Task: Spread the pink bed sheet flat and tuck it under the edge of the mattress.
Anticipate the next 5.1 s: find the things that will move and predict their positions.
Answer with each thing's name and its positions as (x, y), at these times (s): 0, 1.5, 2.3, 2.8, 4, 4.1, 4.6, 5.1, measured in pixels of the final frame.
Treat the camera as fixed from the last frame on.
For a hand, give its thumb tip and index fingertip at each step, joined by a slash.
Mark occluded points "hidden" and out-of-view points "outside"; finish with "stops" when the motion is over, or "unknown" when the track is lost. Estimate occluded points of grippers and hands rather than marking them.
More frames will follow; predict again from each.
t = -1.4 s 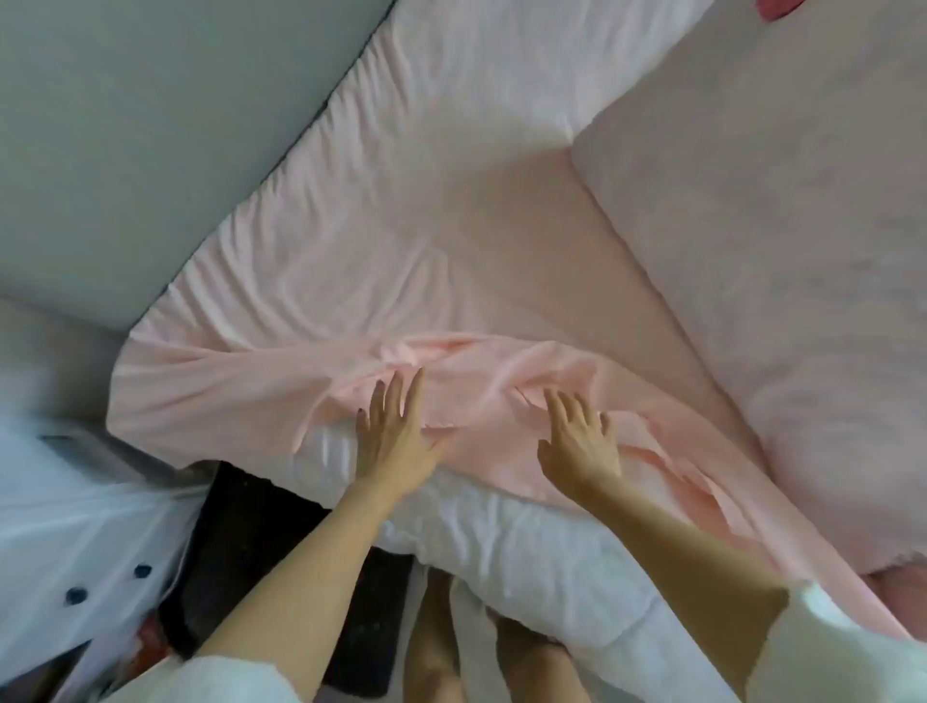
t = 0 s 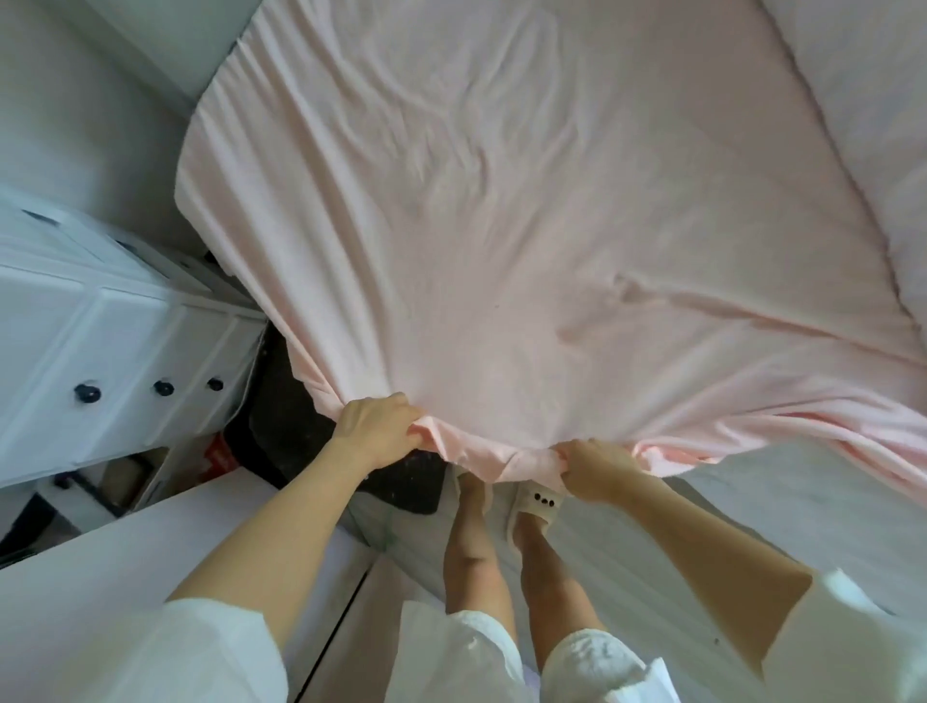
pink bed sheet: (521, 246) (513, 180) (701, 286) (816, 353) outside outside outside outside
left hand: (427, 425)/(419, 415) (443, 327)/(451, 298) (797, 511)/(807, 453) (816, 486)/(822, 478) outside outside (899, 702)/(874, 657) outside
right hand: (567, 468)/(549, 453) (538, 353)/(526, 335) (864, 519)/(909, 458) outside/(923, 545) outside outside outside outside

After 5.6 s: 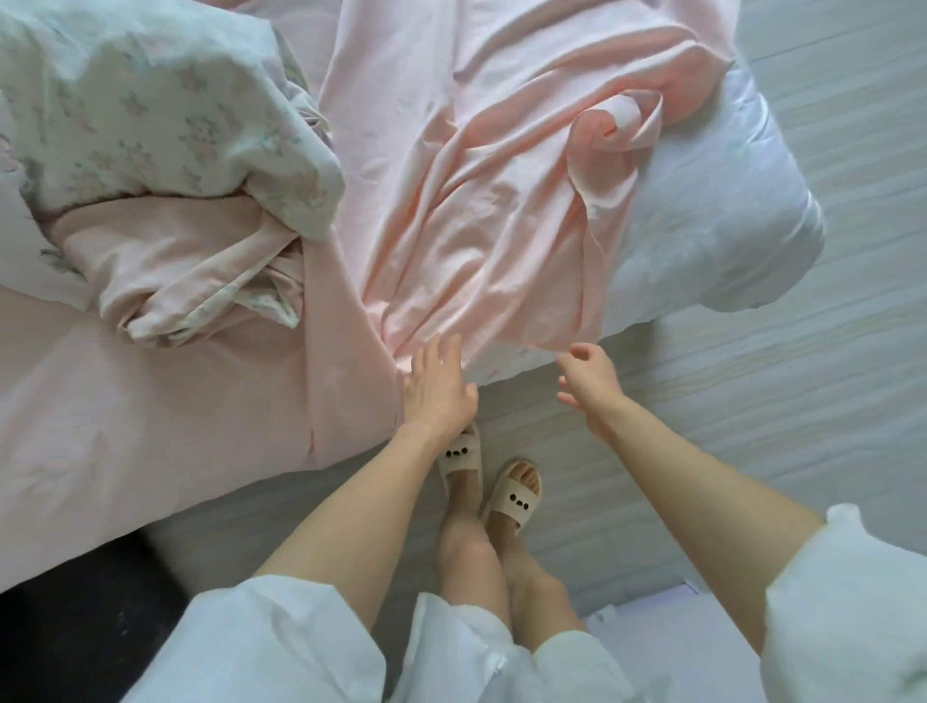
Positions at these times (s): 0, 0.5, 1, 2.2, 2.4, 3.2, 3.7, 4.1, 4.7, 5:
pink bed sheet: (406, 246) (429, 186) (487, 131) (639, 262) (670, 264) (756, 201) (756, 201) (667, 111) (587, 142) (574, 153)
left hand: (466, 380)/(454, 331) (464, 302)/(459, 267) (616, 264)/(586, 270) (862, 425)/(835, 391) (870, 439)/(853, 417) outside/(888, 357) outside/(884, 235) (870, 134)/(809, 139) (775, 193)/(788, 176) (791, 204)/(791, 179)
right hand: (561, 357)/(571, 343) (567, 251)/(610, 248) (625, 167)/(601, 202) (903, 260)/(880, 241) outside outside outside (894, 126)/(864, 130) (808, 139)/(794, 152) (782, 115)/(785, 128)

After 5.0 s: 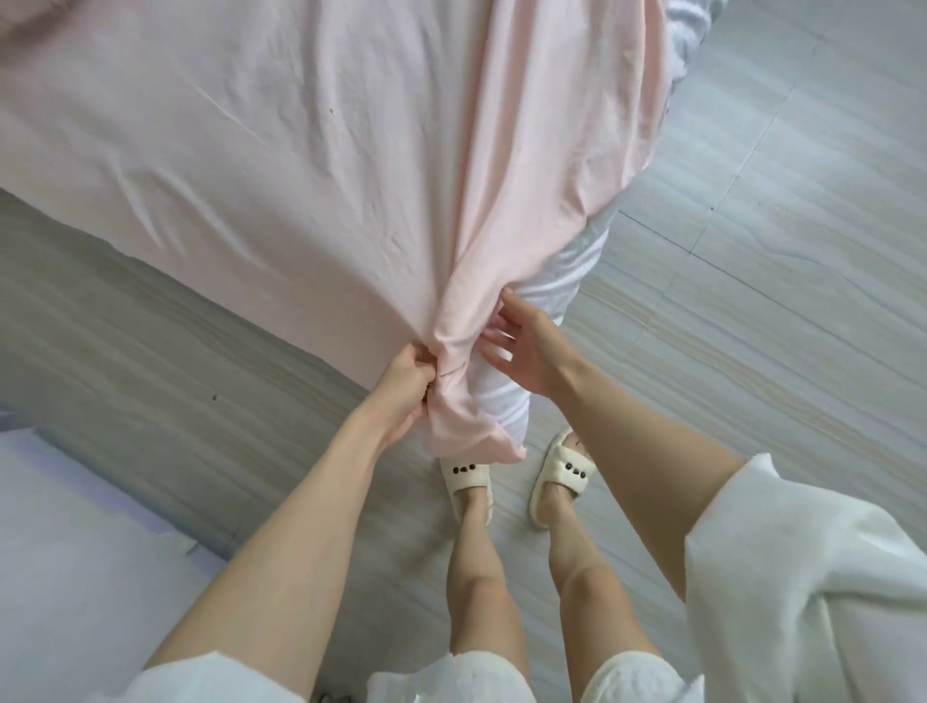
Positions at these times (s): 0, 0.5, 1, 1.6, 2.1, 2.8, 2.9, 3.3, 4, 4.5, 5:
pink bed sheet: (362, 159) (386, 153) (404, 172) (412, 189) (368, 152) (368, 152) (368, 152) (368, 152) (368, 152) (409, 114) (452, 9)
left hand: (434, 375)/(447, 353) (509, 356)/(515, 355) (547, 363)/(541, 344) (526, 402)/(513, 372) (474, 429)/(429, 421) (442, 454)/(429, 448) (434, 438)/(420, 427) (555, 272)/(533, 262) outside outside outside
right hand: (490, 291)/(482, 306) (618, 308)/(598, 299) (703, 344)/(698, 326) (730, 363)/(756, 336) (533, 412)/(536, 370) (553, 434)/(540, 413) (559, 422)/(541, 401) (749, 223)/(698, 218) outside outside outside

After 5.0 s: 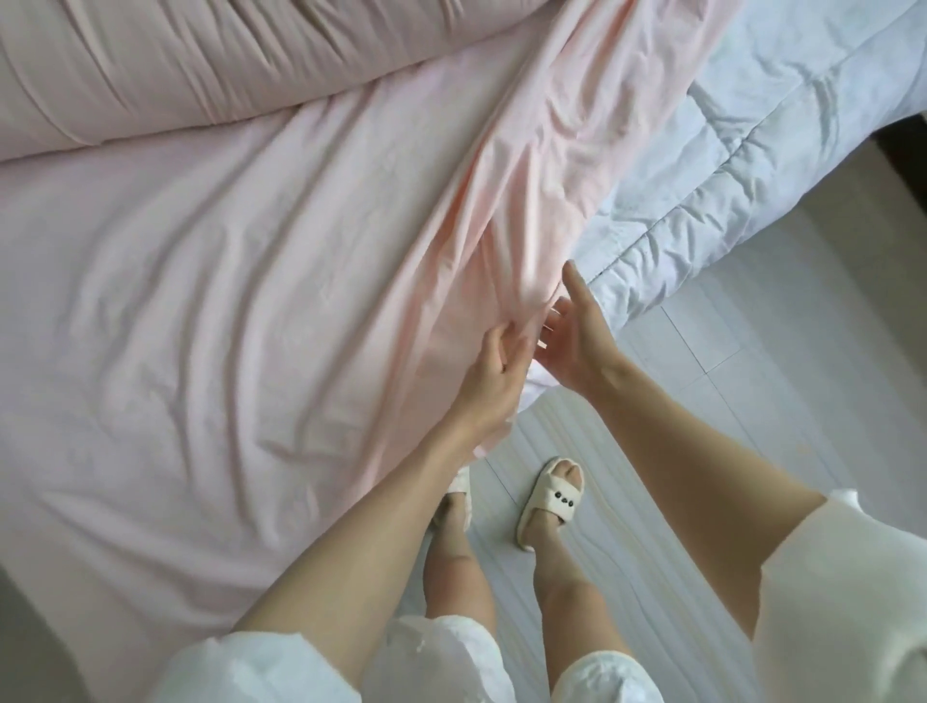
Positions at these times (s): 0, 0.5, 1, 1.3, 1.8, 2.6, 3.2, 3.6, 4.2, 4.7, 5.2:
pink bed sheet: (275, 319) (441, 309) (512, 307) (512, 307) (512, 307) (512, 307) (617, 35) outside outside outside (674, 15)
left hand: (530, 335)/(524, 328) (705, 413)/(710, 417) (703, 444)/(667, 407) (690, 423)/(661, 393) (736, 275)/(715, 263) outside outside outside outside outside outside
right hand: (553, 266)/(513, 290) (799, 333)/(798, 333) (866, 440)/(857, 424) (798, 409)/(792, 391) (884, 285)/(856, 268) outside outside outside outside outside outside

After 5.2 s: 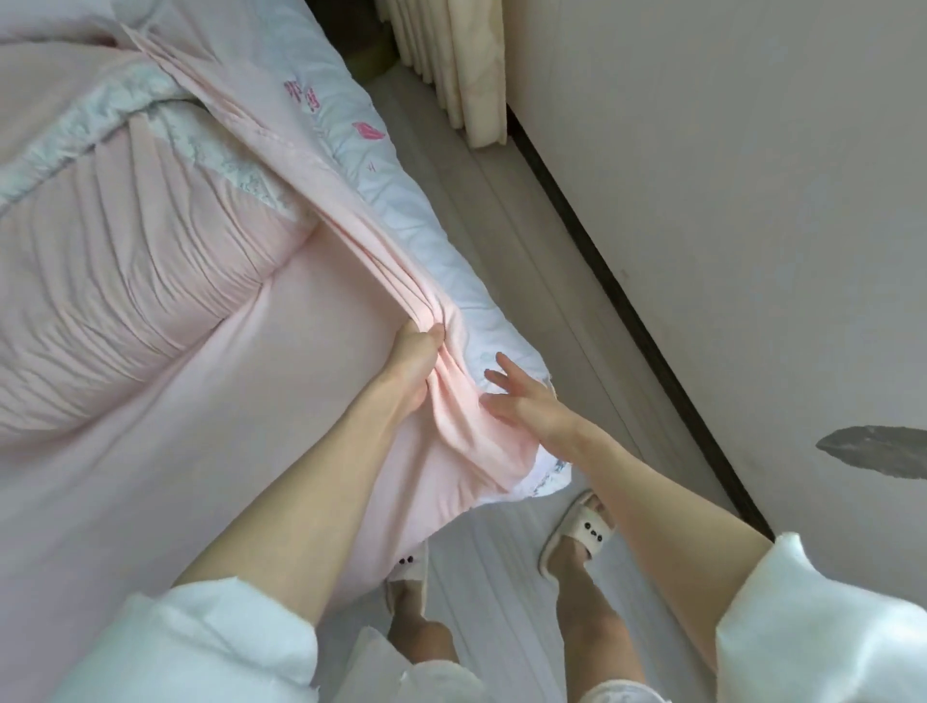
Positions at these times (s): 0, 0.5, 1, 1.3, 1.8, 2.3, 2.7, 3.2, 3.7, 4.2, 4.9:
pink bed sheet: (275, 391) (306, 395) (349, 398) (335, 405) (293, 406) (293, 406) (293, 406) (411, 281) (327, 159) (378, 200) (375, 439)
left hand: (438, 331)/(445, 317) (498, 317)/(494, 316) (613, 396)/(584, 373) (576, 426)/(564, 406) (476, 333)/(479, 327) (434, 198)/(434, 197) (415, 155)/(409, 159) (304, 108)/(263, 125) (328, 62)/(323, 38) (407, 51)/(421, 54) (338, 181)/(348, 184)
right hand: (479, 403)/(490, 357) (576, 342)/(560, 347) (662, 343)/(670, 345) (668, 384)/(670, 359) (577, 314)/(566, 308) (542, 167)/(529, 174) (516, 102)/(500, 118) (399, 66)/(392, 83) outside/(296, 30) outside/(447, 16) (351, 121)/(347, 139)

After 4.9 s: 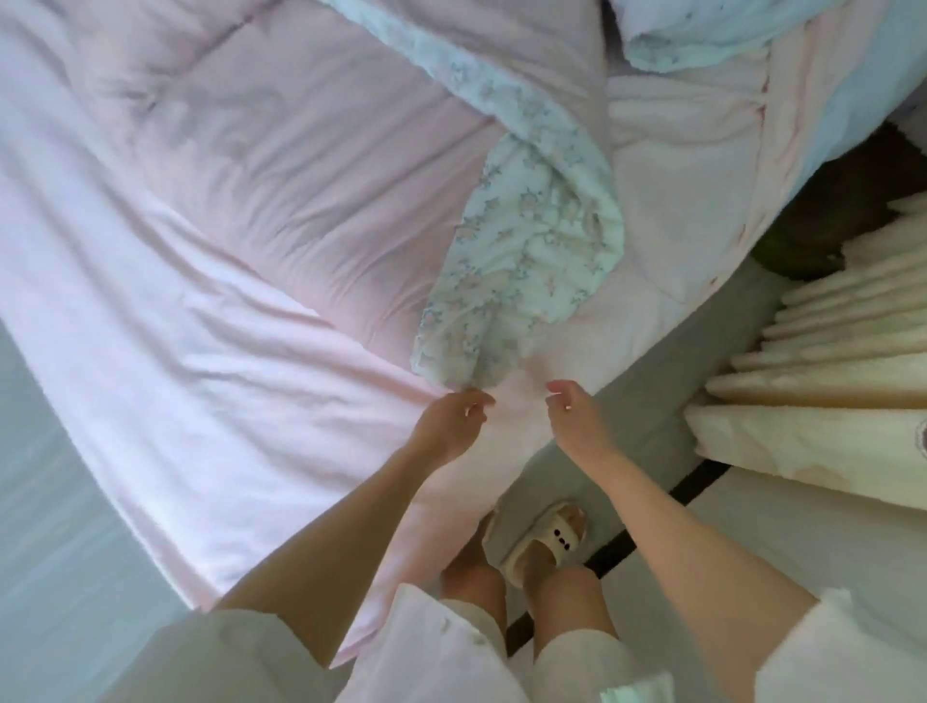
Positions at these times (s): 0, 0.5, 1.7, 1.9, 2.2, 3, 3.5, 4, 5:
pink bed sheet: (319, 420) (319, 420) (249, 397) (229, 382) (221, 380) (183, 421) (164, 468) (137, 500) (201, 448)
left hand: (476, 404)/(489, 402) (312, 583)/(323, 563) (176, 688)/(218, 657) (230, 681)/(229, 643) (222, 693)/(238, 672) (192, 695)/(193, 680) outside outside (261, 619)/(224, 595)
right hand: (556, 398)/(544, 386) (400, 456)/(403, 446) (167, 657)/(189, 644) (175, 648)/(198, 614) (201, 622)/(210, 608) (179, 663)/(184, 660) (176, 678)/(164, 689) (185, 672)/(183, 659) (312, 536)/(293, 516)

